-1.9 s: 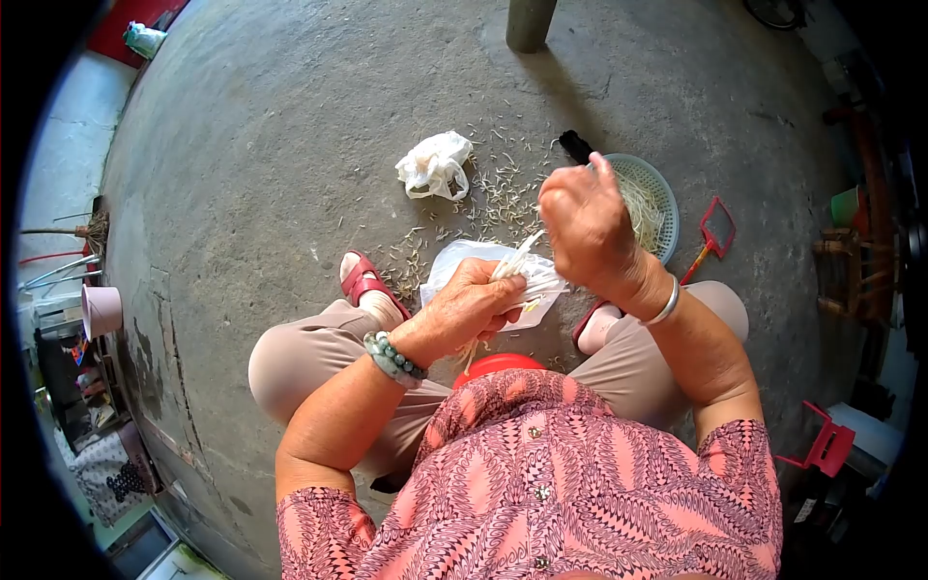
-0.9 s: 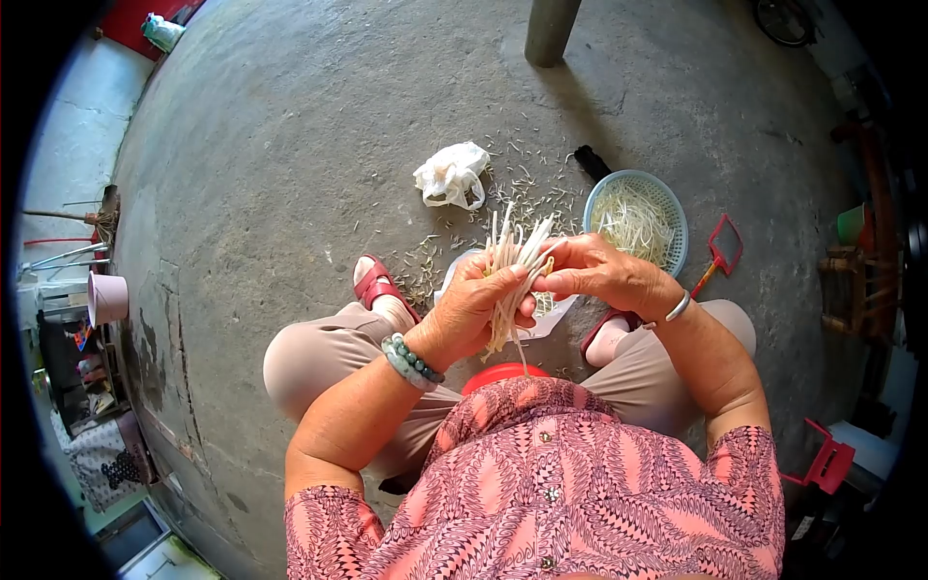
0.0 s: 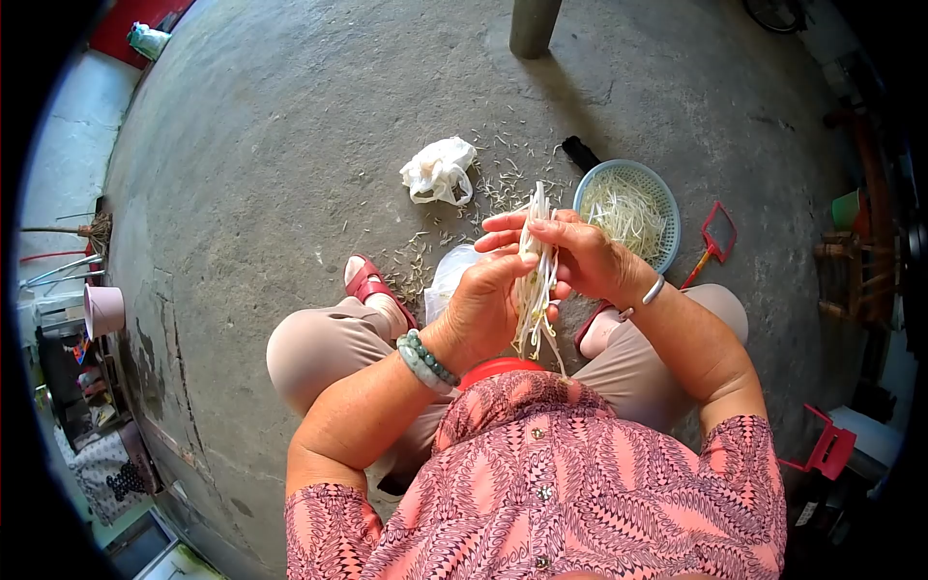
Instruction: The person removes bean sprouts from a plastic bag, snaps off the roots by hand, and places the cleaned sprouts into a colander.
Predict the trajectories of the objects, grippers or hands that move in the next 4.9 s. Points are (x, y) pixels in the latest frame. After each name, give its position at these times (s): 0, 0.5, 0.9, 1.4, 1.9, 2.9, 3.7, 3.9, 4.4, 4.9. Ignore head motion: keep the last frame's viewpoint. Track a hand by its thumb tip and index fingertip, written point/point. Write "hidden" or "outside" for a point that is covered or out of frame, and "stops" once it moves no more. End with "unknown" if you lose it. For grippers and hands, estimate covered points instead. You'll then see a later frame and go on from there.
bunch of bean sprouts: (538, 268) (525, 263) (523, 261) (522, 263) (521, 263) (518, 251) (502, 258) (503, 257) (505, 262) (521, 284)
left hand: (524, 254)/(555, 247) (541, 277)/(553, 269) (537, 274)/(553, 263) (540, 272)/(542, 282) (540, 265)/(542, 280) (531, 265)/(546, 259) (515, 266)/(524, 248) (520, 267)/(526, 250) (517, 269)/(530, 246) (513, 261)/(548, 259)
right hand: (535, 221)/(491, 231) (537, 225)/(489, 239) (548, 220)/(512, 202) (540, 251)/(538, 236) (538, 268)/(532, 249) (574, 190)/(569, 165) (526, 261)/(529, 261) (528, 265)/(535, 262) (532, 228)/(515, 246) (505, 236)/(488, 263)

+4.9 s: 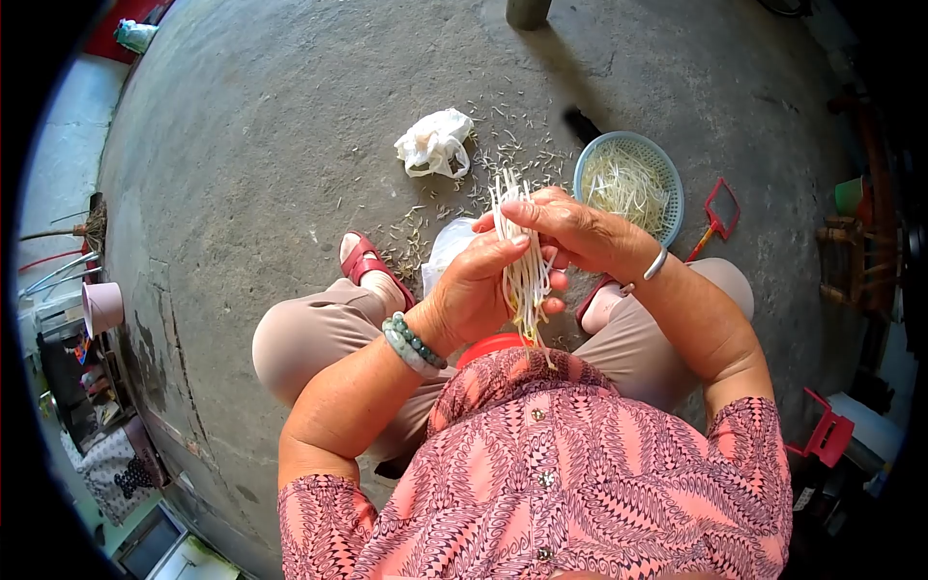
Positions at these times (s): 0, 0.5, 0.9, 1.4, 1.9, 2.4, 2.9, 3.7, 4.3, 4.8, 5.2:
bunch of bean sprouts: (522, 258) (458, 229) (459, 217) (433, 217) (419, 219) (468, 247) (468, 241) (479, 242) stops
left hand: (514, 234)/(551, 231) (445, 207)/(474, 184) (450, 200)/(465, 179) (419, 191)/(434, 174) (405, 200)/(420, 184) (477, 236)/(495, 235) (488, 236)/(498, 223) (518, 257)/(510, 250) (512, 258)/(506, 254) (517, 266)/(514, 252) (514, 263)/(507, 256)
right hand: (505, 207)/(486, 236) (521, 207)/(490, 244) (509, 263)/(509, 284) (528, 260)/(540, 282) (549, 255)/(559, 279) (545, 232)/(542, 258) (523, 239)/(517, 267) (528, 209)/(526, 210) (533, 207)/(531, 209) (513, 232)/(516, 219) (527, 216)/(525, 218)

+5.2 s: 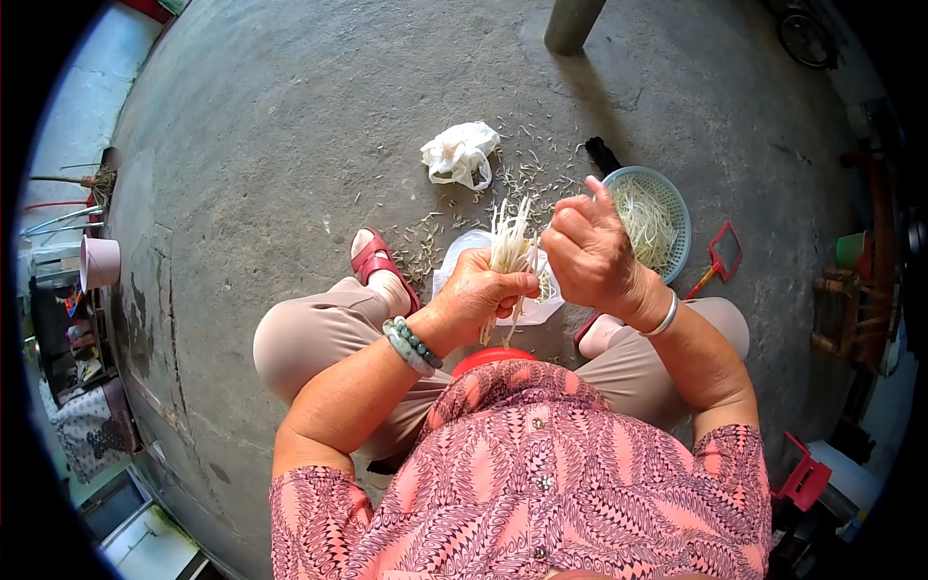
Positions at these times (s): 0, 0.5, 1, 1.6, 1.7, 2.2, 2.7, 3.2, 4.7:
bunch of bean sprouts: (508, 261) (505, 257) (541, 276) (532, 264) (533, 267) (540, 311) (552, 325) (542, 315) (538, 310)
left hand: (538, 281)/(532, 273) (531, 262)/(538, 253) (547, 256)/(572, 258) (514, 240)/(563, 232) (514, 245)/(566, 234) (508, 296)/(554, 277) (520, 310)/(568, 288) (511, 303)/(558, 274) (526, 295)/(549, 263)
right hand: (558, 239)/(557, 241) (558, 226)/(544, 214) (560, 197)/(543, 183) (545, 274)/(544, 202) (551, 275)/(541, 206) (566, 307)/(538, 252) (587, 298)/(575, 261) (607, 294)/(591, 289) (571, 360)/(569, 371)

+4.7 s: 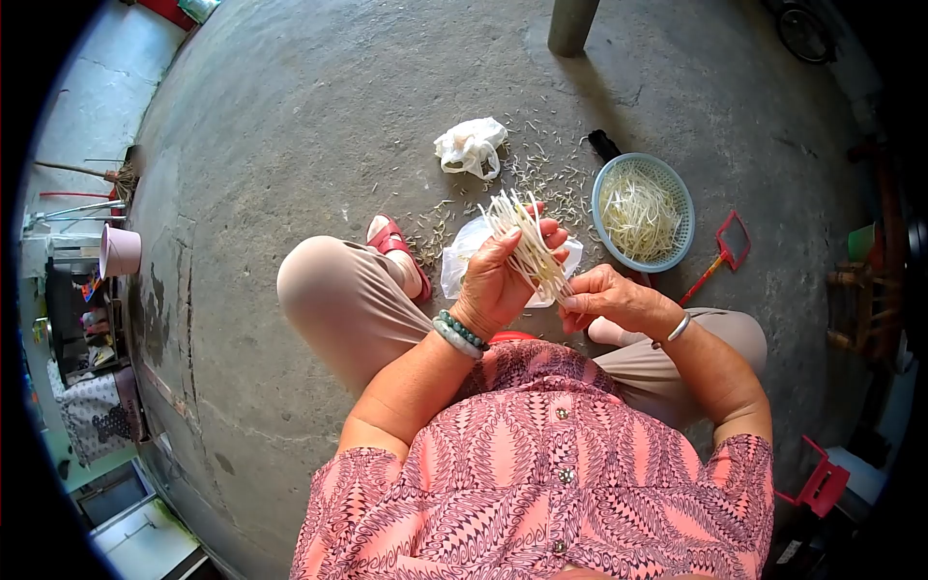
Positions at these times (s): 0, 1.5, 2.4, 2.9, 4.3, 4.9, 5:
bunch of bean sprouts: (529, 246) (540, 261) (539, 273) (542, 268) hidden hidden hidden
left hand: (516, 229)/(539, 205) (546, 255)/(557, 234) (557, 269)/(563, 278) (557, 260)/(564, 282) (597, 228)/(602, 240) (502, 185)/(526, 192) (459, 159)/(473, 170)
right hand: (566, 301)/(565, 317) (557, 285)/(560, 304) (556, 256)/(545, 244) (558, 261)/(557, 252) (734, 151)/(731, 133) (657, 151)/(653, 141) (651, 147)/(648, 140)

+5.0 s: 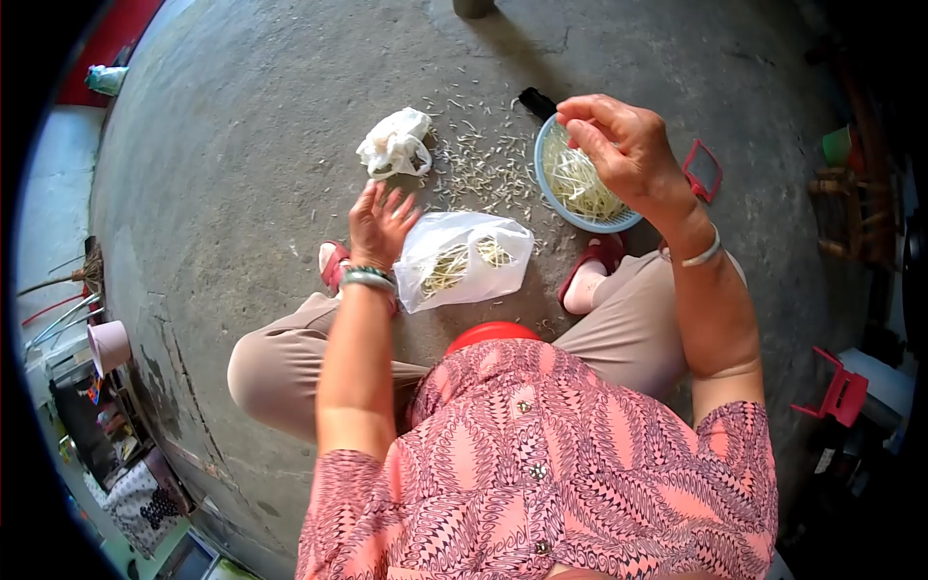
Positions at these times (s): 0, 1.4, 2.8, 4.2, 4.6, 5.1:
translucent plastic bag of sprouts: (464, 260) (456, 256) (448, 238) (430, 271) (443, 276) (462, 279)
left hand: (370, 182)/(392, 183) (492, 288)/(500, 287) (470, 258)/(463, 261) (455, 274)/(460, 267) (449, 267)/(451, 260) (426, 251)/(439, 264)
right hand: (574, 126)/(569, 116) (521, 271)/(514, 267) (528, 258)/(526, 255) (508, 253)/(512, 255) (522, 260)/(520, 260) (535, 272)/(528, 271)

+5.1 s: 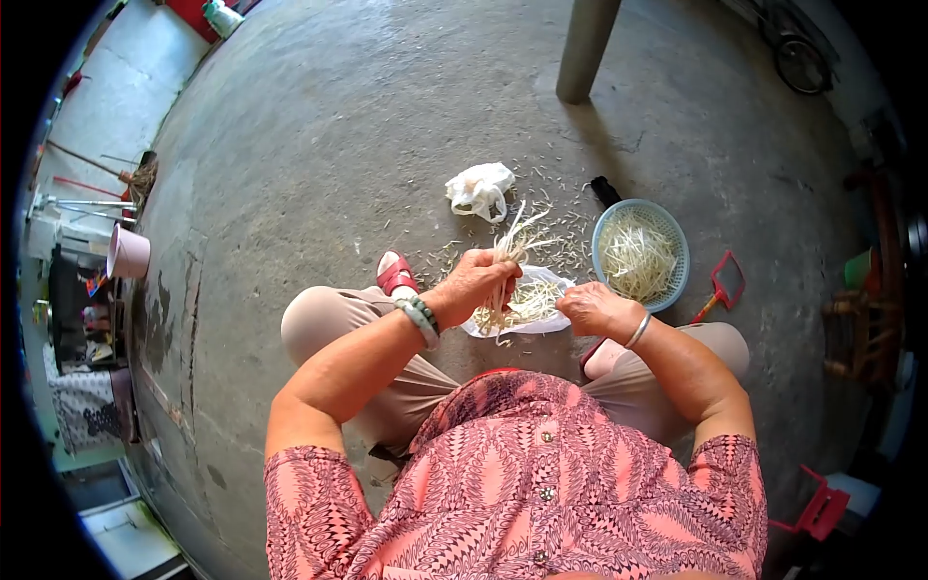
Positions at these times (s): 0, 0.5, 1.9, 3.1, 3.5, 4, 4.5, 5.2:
bunch of bean sprouts: (506, 267) (515, 262) (497, 240) (506, 246) (500, 247) (496, 240) stops
translucent plastic bag of sprouts: (525, 302) (527, 288) (523, 251) stops
left hand: (515, 262)/(520, 276) (529, 253)/(537, 270) (496, 216)/(512, 221) (509, 226)/(538, 242) (497, 221)/(519, 230) (491, 216)/(509, 218) stops
right hand: (581, 315)/(575, 314) (571, 314)/(563, 306) (524, 295)/(513, 301) (539, 259)/(535, 284) (544, 268)/(520, 270) (529, 266)/(530, 278) (532, 267)/(528, 273) (540, 266)/(540, 269)

